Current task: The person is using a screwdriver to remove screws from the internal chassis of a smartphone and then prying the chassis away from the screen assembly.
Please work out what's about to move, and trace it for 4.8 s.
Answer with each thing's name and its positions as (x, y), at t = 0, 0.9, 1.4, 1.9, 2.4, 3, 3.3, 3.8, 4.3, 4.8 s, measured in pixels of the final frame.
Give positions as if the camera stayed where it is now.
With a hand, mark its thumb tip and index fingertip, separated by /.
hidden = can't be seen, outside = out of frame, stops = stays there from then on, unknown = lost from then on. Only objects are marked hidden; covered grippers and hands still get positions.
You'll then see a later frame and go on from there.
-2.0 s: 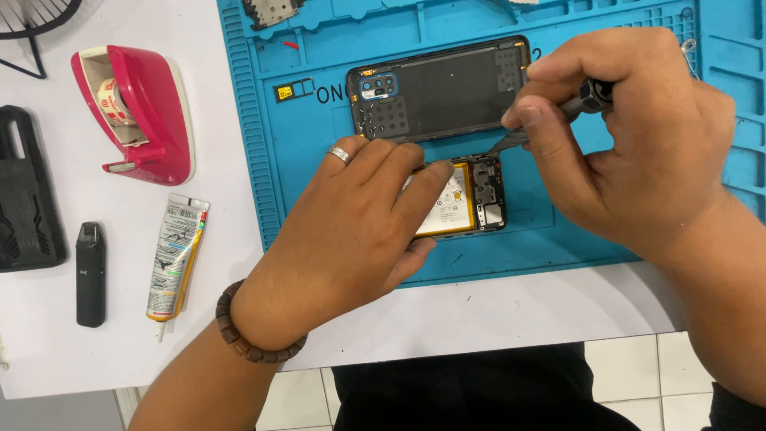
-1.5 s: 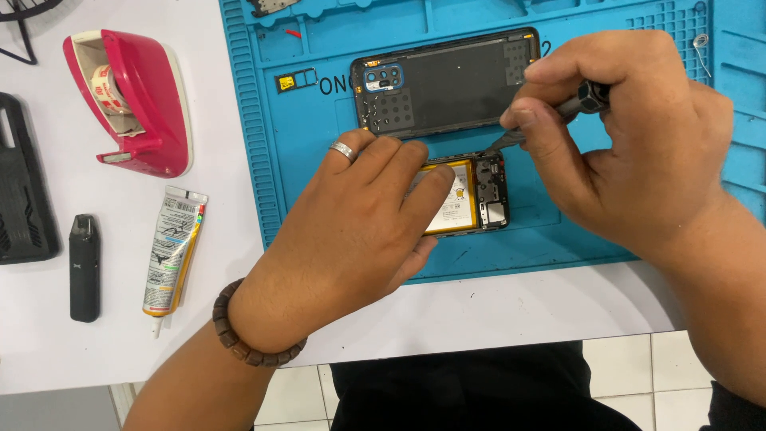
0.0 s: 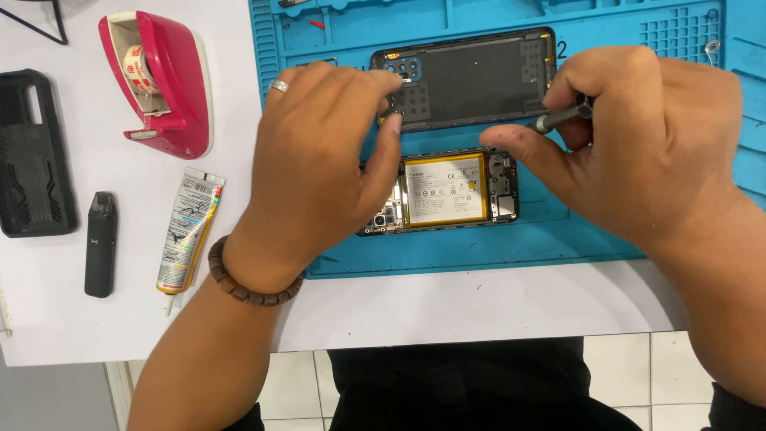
gray metal precision screwdriver: (558, 117) (558, 124) (564, 121) (568, 111) (607, 115) (588, 101) (585, 103) (570, 136) (572, 129) (577, 123)
left hand: (389, 116)/(395, 90) (425, 142)/(424, 119) (427, 143)/(427, 123) (436, 150)/(437, 128) (450, 140)/(437, 153) (405, 108)/(403, 108) (444, 153)/(434, 133) (448, 160)/(438, 137) stops
right hand: (488, 142)/(569, 92) (492, 148)/(569, 95) (509, 128)/(576, 96) (529, 103)/(578, 84) (553, 104)/(646, 81) (567, 83)/(602, 68) (558, 86)/(601, 70) (544, 139)/(569, 118) (562, 137)/(574, 106) (566, 145)/(578, 94)

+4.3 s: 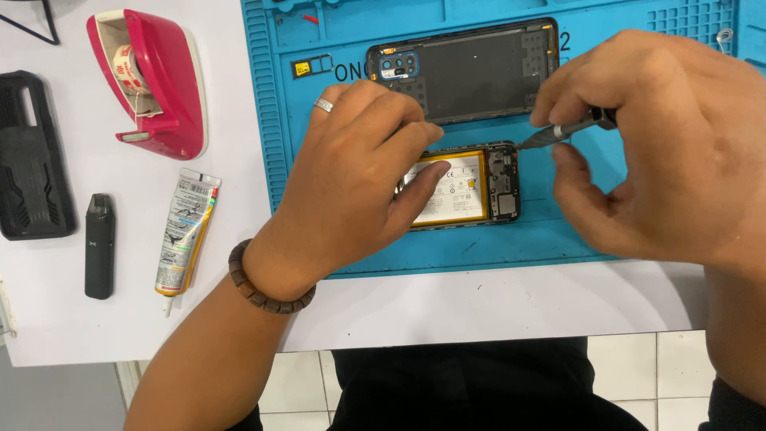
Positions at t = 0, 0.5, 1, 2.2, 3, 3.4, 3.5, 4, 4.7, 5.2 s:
gray metal precision screwdriver: (571, 128) (576, 121) (579, 114) (637, 85) (576, 123) (574, 124) (570, 137) (584, 168) (564, 143) (566, 142)
left hand: (443, 163)/(433, 143) (442, 162)/(434, 140) (441, 161)/(433, 140) (387, 105)/(390, 99) (424, 132)/(401, 134) (424, 135)/(401, 132) (425, 136)/(403, 132) (428, 139)/(407, 137) (433, 143)/(412, 136) (435, 146)/(413, 138)
right hand: (560, 136)/(572, 104) (564, 144)/(576, 91) (528, 138)/(577, 84) (596, 74)/(667, 50) (547, 118)/(579, 90) (537, 118)/(579, 99) (507, 143)/(579, 136) (543, 154)/(542, 156) (495, 173)/(569, 111) (507, 160)/(574, 116)

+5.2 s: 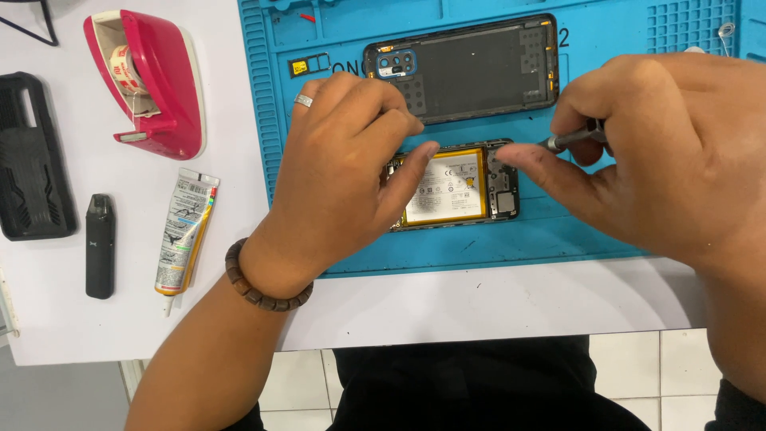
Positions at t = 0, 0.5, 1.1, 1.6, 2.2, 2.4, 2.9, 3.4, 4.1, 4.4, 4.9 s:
gray metal precision screwdriver: (565, 140) (567, 139) (624, 119) (587, 121) (582, 123) (581, 123) (568, 157) (569, 147) (565, 153) (569, 144) (577, 135)
left hand: (432, 145)/(411, 137) (435, 148)/(415, 139) (454, 156)/(446, 165) (383, 104)/(387, 96) (421, 129)/(409, 119) (424, 132)/(412, 121) (430, 137)/(419, 125) (434, 142)/(422, 125) (436, 145)/(424, 128) (436, 147)/(425, 128) (443, 158)/(434, 136)
right hand: (505, 159)/(573, 114) (516, 138)/(579, 108) (571, 109)/(659, 88) (552, 109)/(596, 93) (551, 107)/(595, 89) (546, 112)/(592, 91) (560, 163)/(556, 132) (562, 158)/(571, 118) (563, 153)/(571, 135) (516, 160)/(582, 119) (534, 131)/(583, 106)

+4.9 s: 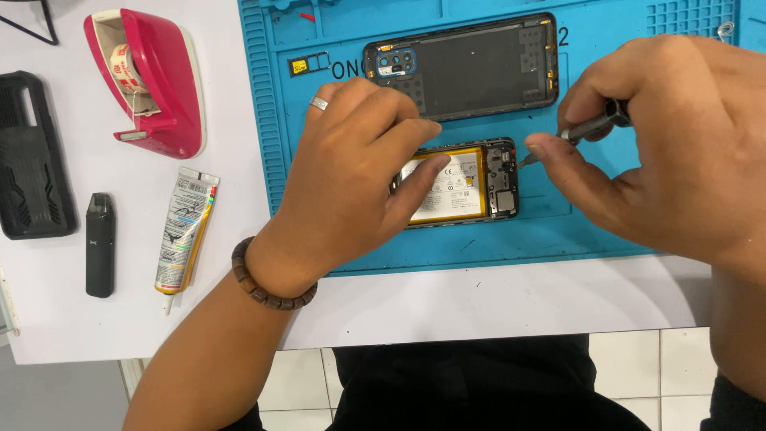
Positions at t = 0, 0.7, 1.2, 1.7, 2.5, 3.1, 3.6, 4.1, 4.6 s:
gray metal precision screwdriver: (577, 133) (634, 100) (563, 136) (557, 151) (512, 188) stops
left hand: (443, 156)/(434, 133) (410, 112)/(403, 124) (423, 126)/(414, 119) (443, 154)/(429, 134) (444, 157)/(432, 139) stops
right hand: (535, 129)/(584, 104) (590, 88)/(680, 74) (534, 125)/(582, 97) (524, 145)/(567, 119) (509, 191)/(530, 181) (531, 184)/(546, 186) (529, 196)/(544, 190) (522, 200)/(544, 182) (511, 187)/(546, 183)

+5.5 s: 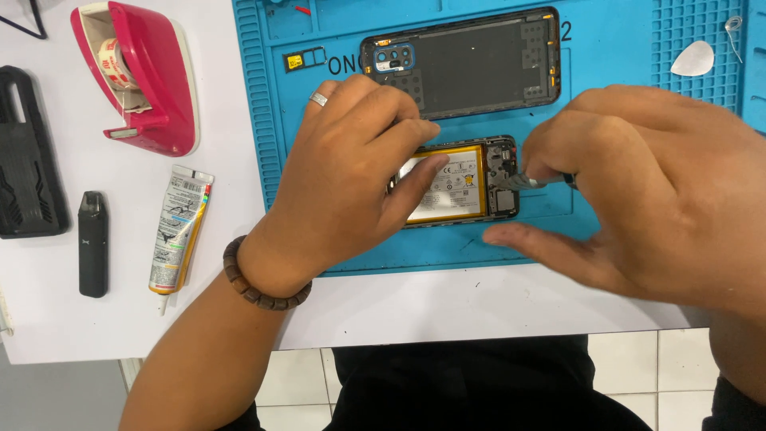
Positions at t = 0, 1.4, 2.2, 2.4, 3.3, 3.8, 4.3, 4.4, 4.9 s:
gray metal precision screwdriver: (539, 181) (535, 184) (539, 185) (547, 175) (656, 110) (597, 124) (566, 137) (566, 138) (528, 176)
left hand: (442, 155)/(430, 135) (444, 159)/(429, 144) (448, 161)/(431, 144) (448, 163)/(434, 145) (400, 110)/(393, 125) (378, 100)/(372, 113) (432, 147)/(417, 135) stops
right hand: (496, 237)/(552, 165) (522, 218)/(543, 174) (536, 196)/(546, 167) (499, 185)/(566, 155) (599, 104)/(690, 82) (543, 121)/(602, 128) (533, 126)/(578, 103) (528, 128)/(579, 102) (541, 172)/(551, 178)

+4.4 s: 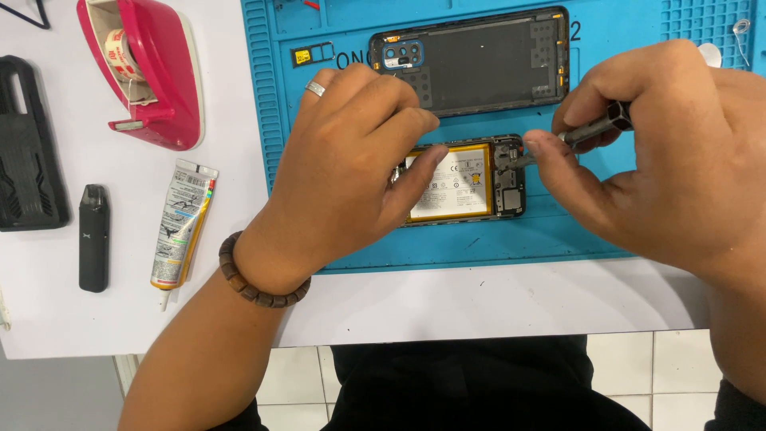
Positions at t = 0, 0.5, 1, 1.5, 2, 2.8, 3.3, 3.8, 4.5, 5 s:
gray metal precision screwdriver: (574, 138) (539, 175) (549, 173) (555, 170) (554, 161) (554, 169) (553, 168) (560, 163) (566, 151) (575, 153)
left hand: (442, 145)/(427, 132) (446, 147)/(431, 135) (446, 150)/(430, 135) (447, 147)/(430, 136) (447, 150)/(429, 138) (447, 153)/(426, 145) (446, 156)/(425, 147) (393, 105)/(402, 60) (433, 142)/(431, 125) (439, 150)/(436, 130)
right hand: (536, 127)/(589, 102) (552, 171)/(562, 177) (543, 184)/(564, 161) (539, 186)/(566, 152) (524, 186)/(567, 143) (544, 168)/(565, 160) (535, 172)/(570, 155) (533, 166)/(578, 150) (508, 197)/(583, 133) (531, 157)/(582, 151)

